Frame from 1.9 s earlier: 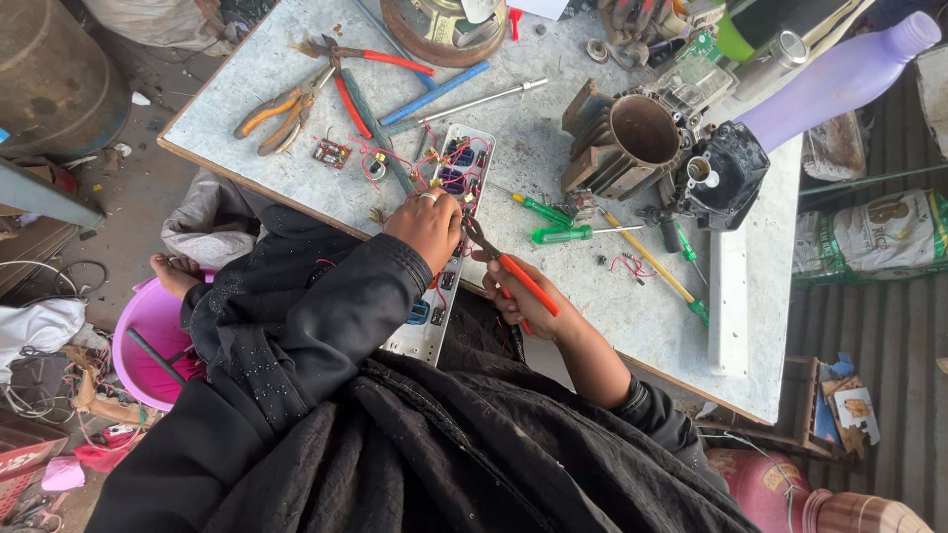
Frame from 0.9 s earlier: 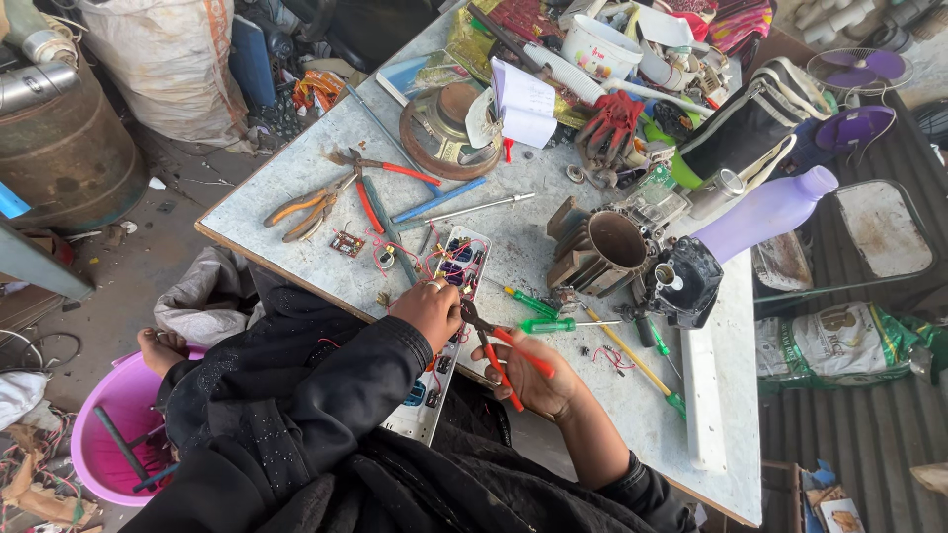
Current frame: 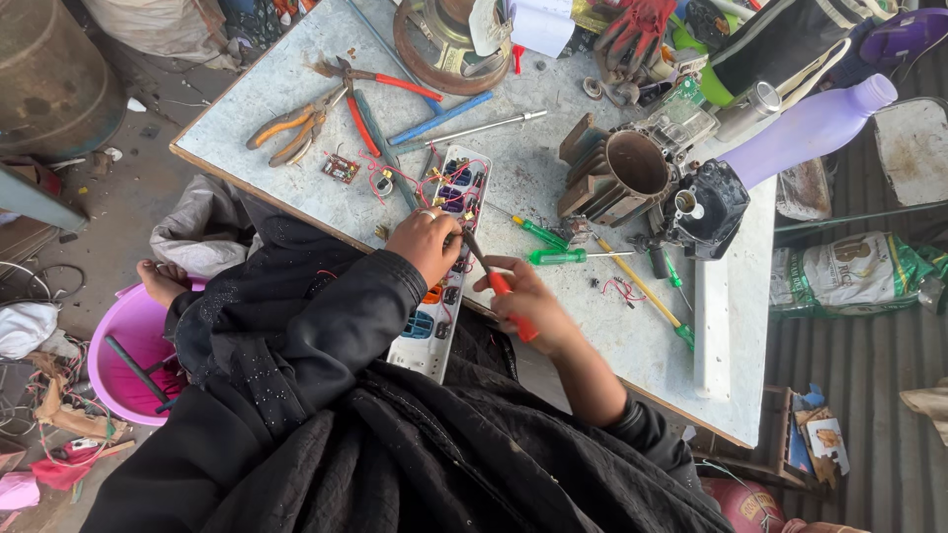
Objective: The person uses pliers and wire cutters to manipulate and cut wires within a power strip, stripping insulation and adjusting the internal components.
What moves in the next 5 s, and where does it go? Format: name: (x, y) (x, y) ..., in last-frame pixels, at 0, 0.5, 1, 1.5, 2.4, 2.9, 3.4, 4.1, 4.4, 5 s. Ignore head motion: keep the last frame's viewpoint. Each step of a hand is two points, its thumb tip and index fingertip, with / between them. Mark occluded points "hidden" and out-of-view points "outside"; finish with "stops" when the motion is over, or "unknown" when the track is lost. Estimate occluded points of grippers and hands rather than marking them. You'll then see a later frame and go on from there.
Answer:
red-handled wire cutters: (496, 281) (483, 290) (525, 302) (504, 280) (501, 280) (495, 286) (480, 272) (492, 297) (498, 293) (497, 275)
left hand: (459, 238)/(454, 231) (458, 241)/(455, 235) (459, 235)/(455, 235) (459, 237)/(452, 236) (460, 247)/(452, 241) (457, 246)/(449, 241) (451, 235)/(465, 213) (451, 243)/(454, 232) (453, 246)/(445, 229) (453, 241)/(450, 239)
right hand: (499, 299)/(492, 256) (472, 320)/(485, 271) (511, 310)/(515, 285) (506, 271)/(499, 280) (502, 282)/(500, 282) (521, 274)/(483, 270) (486, 303)/(480, 255) (494, 304)/(487, 269) (494, 303)/(488, 269) (499, 270)/(489, 279)

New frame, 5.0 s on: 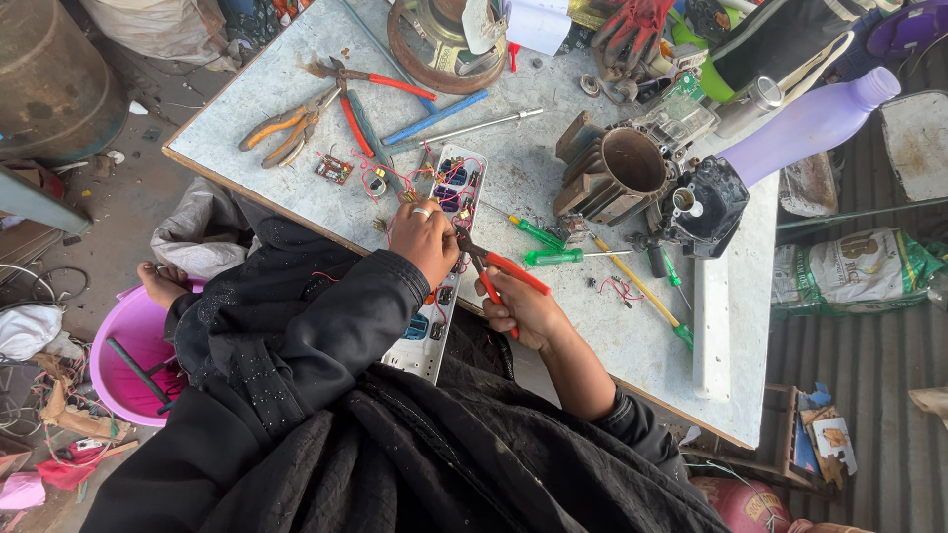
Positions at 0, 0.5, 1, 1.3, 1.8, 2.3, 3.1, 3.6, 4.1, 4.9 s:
red-handled wire cutters: (493, 271) (493, 283) (492, 292) (485, 283) (477, 278) (473, 278) (472, 279) (494, 282) (491, 275) (491, 257)
left hand: (450, 238)/(446, 235) (451, 243)/(446, 239) (452, 243)/(446, 237) (448, 240)/(454, 218) (437, 233)/(458, 210) (432, 234)/(458, 209) (434, 233)/(457, 210) (435, 238)/(457, 206) (461, 243)/(457, 223) (459, 239)/(458, 219)
right hand: (495, 267)/(485, 276) (505, 275)/(482, 278) (491, 302)/(473, 275) (488, 306)/(473, 270) (475, 304)/(472, 253) (477, 306)/(473, 249) (479, 310)/(478, 250) (499, 292)/(477, 276) (481, 293)/(494, 261) (508, 278)/(494, 236)

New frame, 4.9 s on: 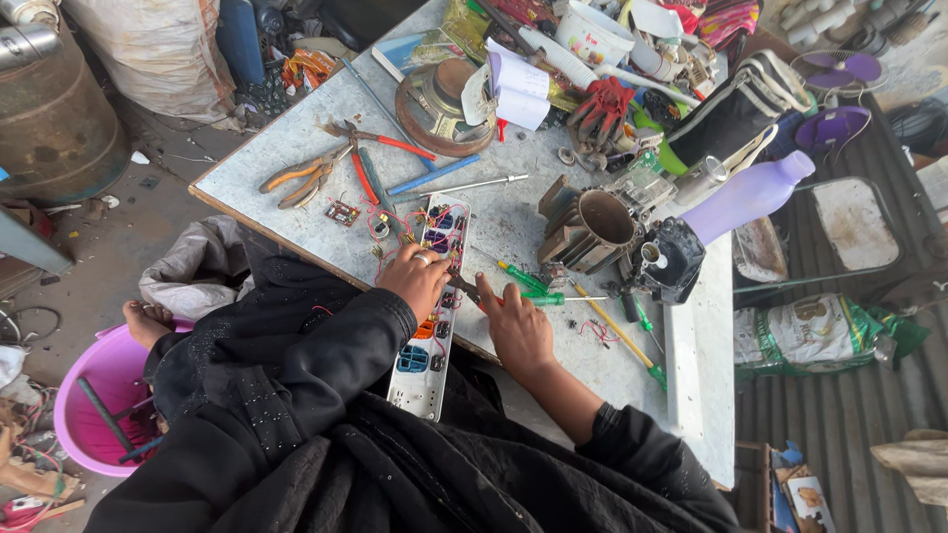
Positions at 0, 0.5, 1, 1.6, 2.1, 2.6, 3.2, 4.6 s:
red-handled wire cutters: (478, 295) (488, 273) (492, 303) (495, 287) (497, 303) (498, 306) (495, 307) (469, 300)
open white power strip with coloured sockets: (431, 306) (437, 279) (431, 300) stops
tangle of red wires with brass contacts: (419, 230) (419, 230) (419, 230) (419, 230) (427, 231) (423, 226) (426, 223) (444, 241)
left hand: (448, 278)/(448, 260) (432, 319)/(399, 277) (424, 336)/(415, 296) (404, 327)/(379, 272) (438, 267)/(442, 256) (449, 267)/(450, 262) (458, 273)/(451, 267) (473, 316)/(461, 290)
right hand: (494, 315)/(481, 275) (499, 296)/(497, 253) (498, 310)/(483, 303) (498, 315)/(499, 268) (509, 310)/(502, 296) (505, 319)/(510, 306) (496, 319)/(508, 318) (485, 298)/(480, 313)

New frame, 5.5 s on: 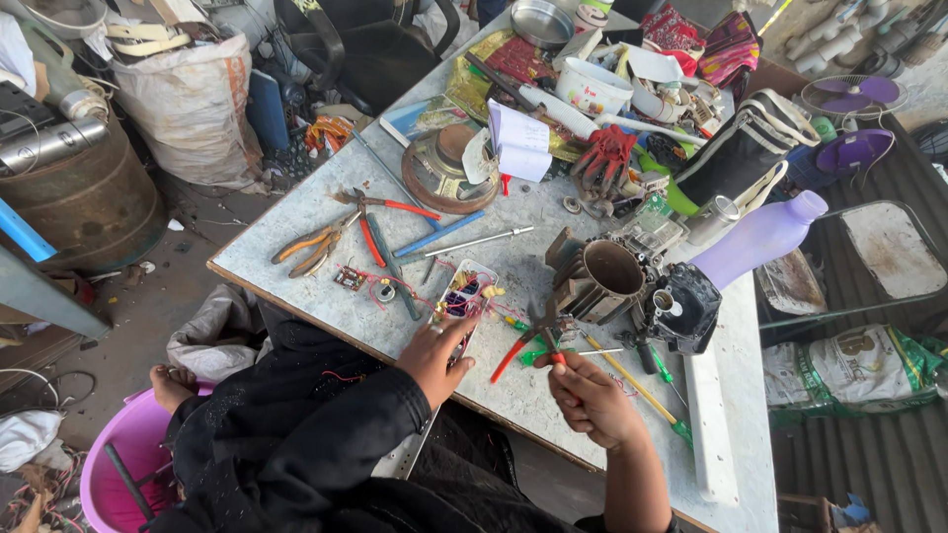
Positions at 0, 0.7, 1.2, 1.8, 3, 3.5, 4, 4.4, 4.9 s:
red-handled wire cutters: (539, 341) (564, 357) (538, 368) (536, 374) (514, 384) (509, 381) (508, 382) (496, 384) (517, 359)
open white power strip with coloured sockets: (436, 367) (427, 348) stops
tangle of red wires with brass contacts: (441, 302) (423, 281) (425, 262) (420, 285) stops
left hand: (471, 362)/(475, 315) (417, 296)/(417, 284) (408, 274)/(385, 260) (463, 317)/(472, 299) (448, 356)/(458, 349) (448, 341)/(449, 336) (458, 338)/(453, 332) (432, 325)/(444, 312) (450, 349)/(470, 332)
right hand: (560, 363)/(539, 366) (562, 378)/(567, 365) (537, 396)/(539, 376) (550, 367)/(544, 351) (521, 382)/(513, 374) (520, 385)/(515, 374) (519, 385)/(514, 376) (510, 393)/(502, 382) (540, 382)/(537, 364)

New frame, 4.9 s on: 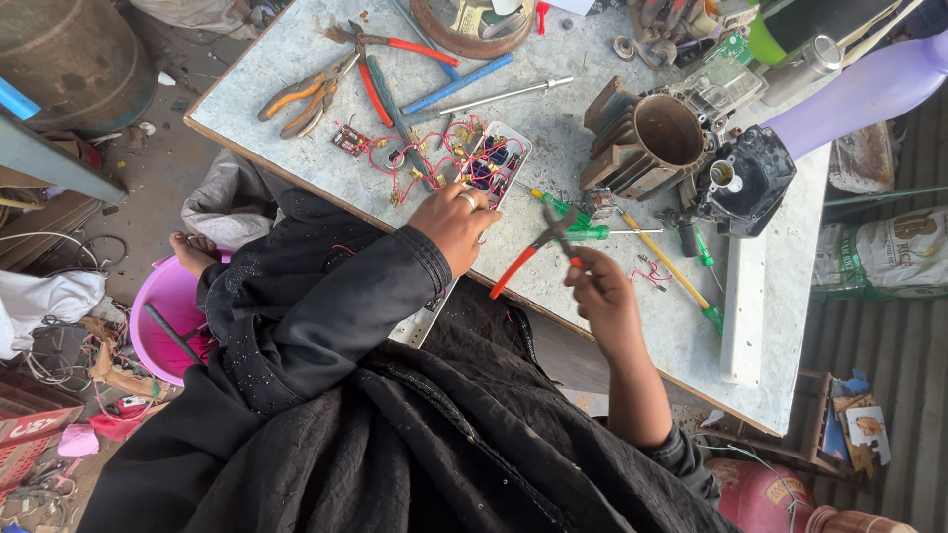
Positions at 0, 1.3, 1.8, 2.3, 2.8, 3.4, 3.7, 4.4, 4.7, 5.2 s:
red-handled wire cutters: (548, 249) (553, 242) (529, 269) (530, 245) (574, 235) (525, 242) (525, 240) (526, 235) (527, 237) (525, 226)
open white power strip with coloured sockets: (455, 234) (452, 228) (452, 228) (450, 243) (437, 225) stops
left hand: (473, 234)/(496, 216) (527, 262)/(535, 236) (523, 272)/(528, 266) (454, 312)/(436, 236) (392, 309)/(386, 229) (375, 293)/(385, 220) (378, 295)/(388, 221) (387, 300)/(388, 229) stops
right hand: (571, 274)/(569, 254) (567, 267)/(562, 256) (538, 298)/(533, 289) (581, 284)/(567, 281) (625, 256)/(616, 259) (549, 244)/(556, 250) (546, 243)/(551, 250) (552, 236)/(536, 214) (524, 264)/(533, 210) (538, 260)/(534, 188)

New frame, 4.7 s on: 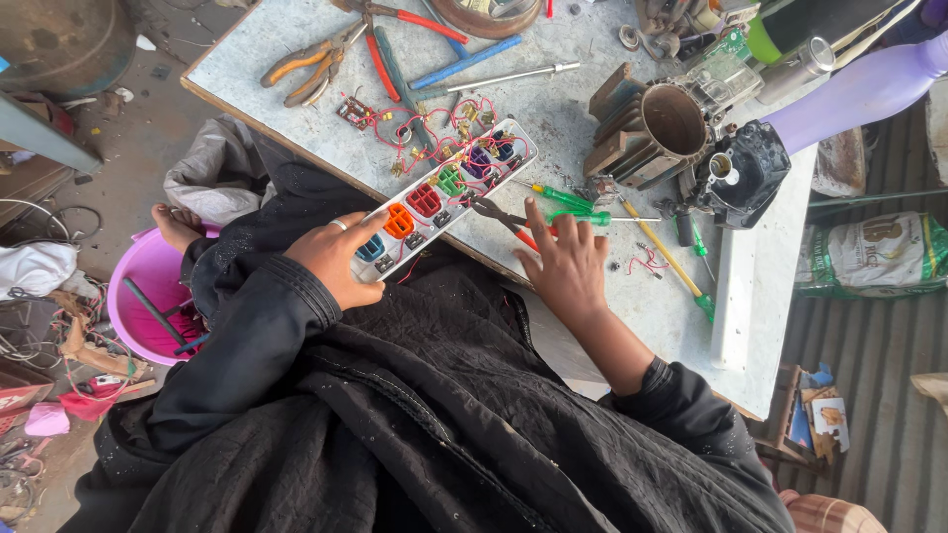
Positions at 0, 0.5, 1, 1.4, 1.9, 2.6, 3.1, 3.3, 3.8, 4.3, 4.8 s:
left hand: (379, 286)/(383, 211) (386, 288)/(390, 210) (417, 268)/(405, 195) (455, 206)/(451, 202) (472, 186)/(467, 183) (448, 180)/(453, 184) (456, 181)/(461, 186) (460, 187)/(467, 191) (475, 192)/(481, 192) (484, 199)/(482, 199) (415, 258)/(373, 177)
right hand: (517, 255)/(530, 202) (532, 252)/(533, 179) (543, 238)/(540, 179) (539, 239)/(535, 182) (545, 246)/(533, 189) (556, 244)/(543, 198) (558, 219)/(549, 195) (548, 213)/(539, 190) (517, 252)/(526, 194) (518, 242)/(507, 192) (513, 249)/(506, 207)

